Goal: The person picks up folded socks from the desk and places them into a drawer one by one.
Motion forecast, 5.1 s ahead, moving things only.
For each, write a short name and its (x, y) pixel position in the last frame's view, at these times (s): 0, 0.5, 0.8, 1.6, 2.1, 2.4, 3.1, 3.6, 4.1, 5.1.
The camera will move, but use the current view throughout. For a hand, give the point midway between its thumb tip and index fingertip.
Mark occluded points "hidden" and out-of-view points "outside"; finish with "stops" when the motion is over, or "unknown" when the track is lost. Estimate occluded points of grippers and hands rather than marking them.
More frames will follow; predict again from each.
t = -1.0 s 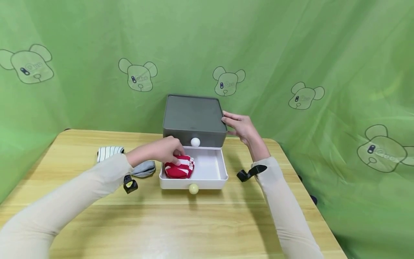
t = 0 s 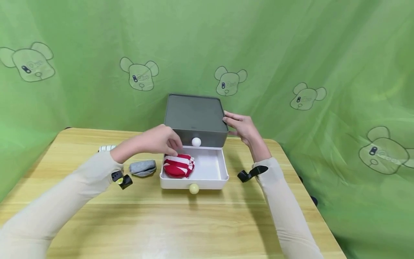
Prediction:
white black-striped folded socks: (107, 149) (107, 149) (107, 149) (107, 149) (113, 154) (114, 153) (117, 144) (133, 144) (170, 150) (205, 168)
left hand: (189, 152) (165, 144) (147, 144) (123, 148) (123, 149) (124, 148) (127, 139) (143, 139) (177, 144) (208, 160)

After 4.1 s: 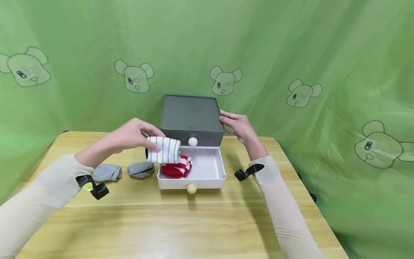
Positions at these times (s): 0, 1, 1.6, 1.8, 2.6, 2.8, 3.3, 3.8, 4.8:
white black-striped folded socks: (164, 150) (201, 168) stops
left hand: (173, 144) (205, 159) (209, 159) (209, 160) (207, 160) (206, 160) (208, 163) (205, 159) (200, 200)

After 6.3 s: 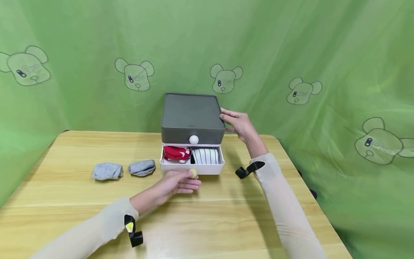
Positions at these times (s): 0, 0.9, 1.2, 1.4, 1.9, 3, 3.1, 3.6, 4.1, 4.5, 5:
white drawer with yellow knob: (193, 163) (192, 152) stops
yellow drawer with gray knob: hidden (198, 164) (198, 164) (198, 164) (198, 164) (190, 163) (190, 163) (190, 168) (191, 173) (191, 175) (191, 179)
left hand: (206, 174) (204, 157) (204, 155) (204, 155) (203, 156) (201, 167) (201, 167) (202, 176) (203, 186) (203, 189) (202, 200)

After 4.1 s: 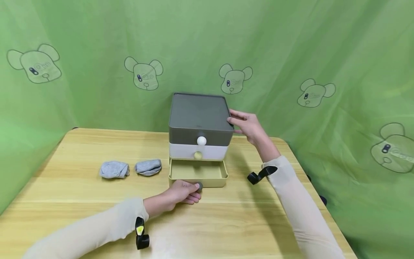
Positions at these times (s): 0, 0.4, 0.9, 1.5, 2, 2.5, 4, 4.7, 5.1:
gray folded socks: (148, 168) (148, 168) (148, 168) (148, 168) (148, 168) (149, 168) (182, 165) (186, 173) (186, 177)
left hand: (210, 188) (209, 192) (209, 202) (188, 170) (160, 157) (161, 165) (193, 162) (197, 171) (197, 174)

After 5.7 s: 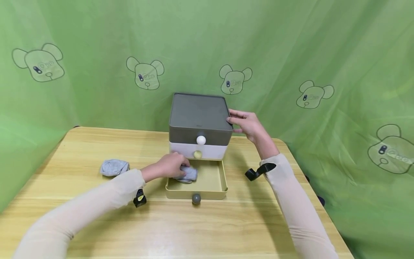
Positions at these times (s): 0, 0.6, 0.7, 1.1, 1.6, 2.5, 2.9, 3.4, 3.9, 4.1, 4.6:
gray folded socks: (115, 168) (115, 168) (115, 168) (115, 168) (114, 169) (126, 162) (151, 164) (192, 169) (210, 172) (213, 174) (212, 176)
left hand: (197, 170) (177, 155) (163, 151) (134, 157) (131, 164) (141, 157) (165, 158) (203, 163) (221, 168) stops

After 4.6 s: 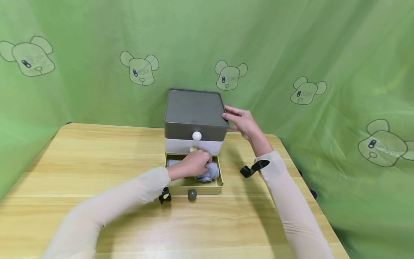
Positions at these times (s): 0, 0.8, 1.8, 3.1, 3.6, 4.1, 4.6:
left hand: (216, 167) (220, 167) (224, 165) (195, 201) (203, 197) (204, 195) (205, 188)

